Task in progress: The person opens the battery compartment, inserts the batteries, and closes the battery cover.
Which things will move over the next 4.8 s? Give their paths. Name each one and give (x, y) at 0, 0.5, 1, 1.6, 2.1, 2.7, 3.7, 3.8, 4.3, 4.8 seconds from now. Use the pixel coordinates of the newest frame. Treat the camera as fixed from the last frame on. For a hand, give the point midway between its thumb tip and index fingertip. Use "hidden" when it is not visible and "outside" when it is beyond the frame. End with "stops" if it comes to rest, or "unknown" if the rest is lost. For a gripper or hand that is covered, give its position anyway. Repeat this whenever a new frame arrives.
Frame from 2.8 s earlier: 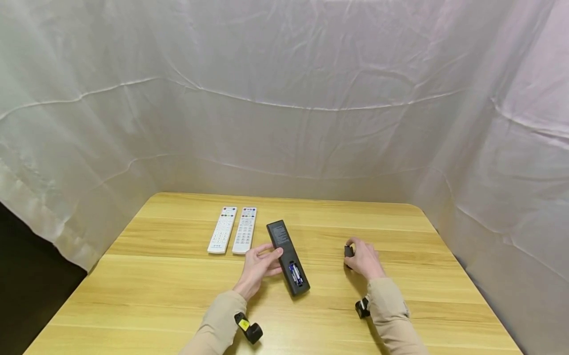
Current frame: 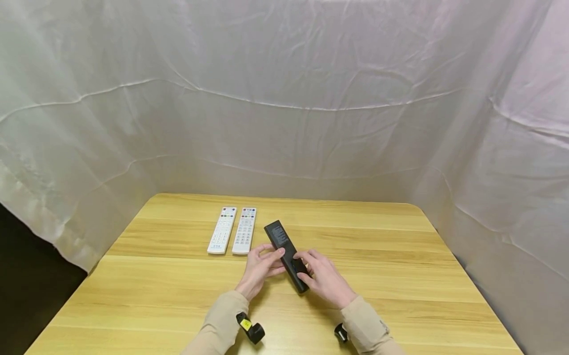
black remote control: (287, 256) (288, 257) (289, 258) (289, 257) (290, 256) (289, 256) (272, 243) (273, 242) (271, 234) (271, 234)
left hand: (283, 249) (283, 248) (284, 248) (283, 248) (283, 247) (282, 244) (276, 233) (277, 234) stops

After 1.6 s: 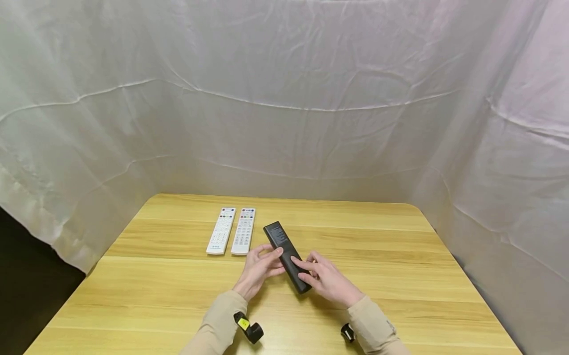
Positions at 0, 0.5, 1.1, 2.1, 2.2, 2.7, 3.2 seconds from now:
black remote control: (288, 257) (289, 256) (288, 256) (271, 244) (272, 242) (270, 234) (270, 234)
left hand: (282, 248) (282, 247) (281, 244) (275, 233) (277, 235) stops

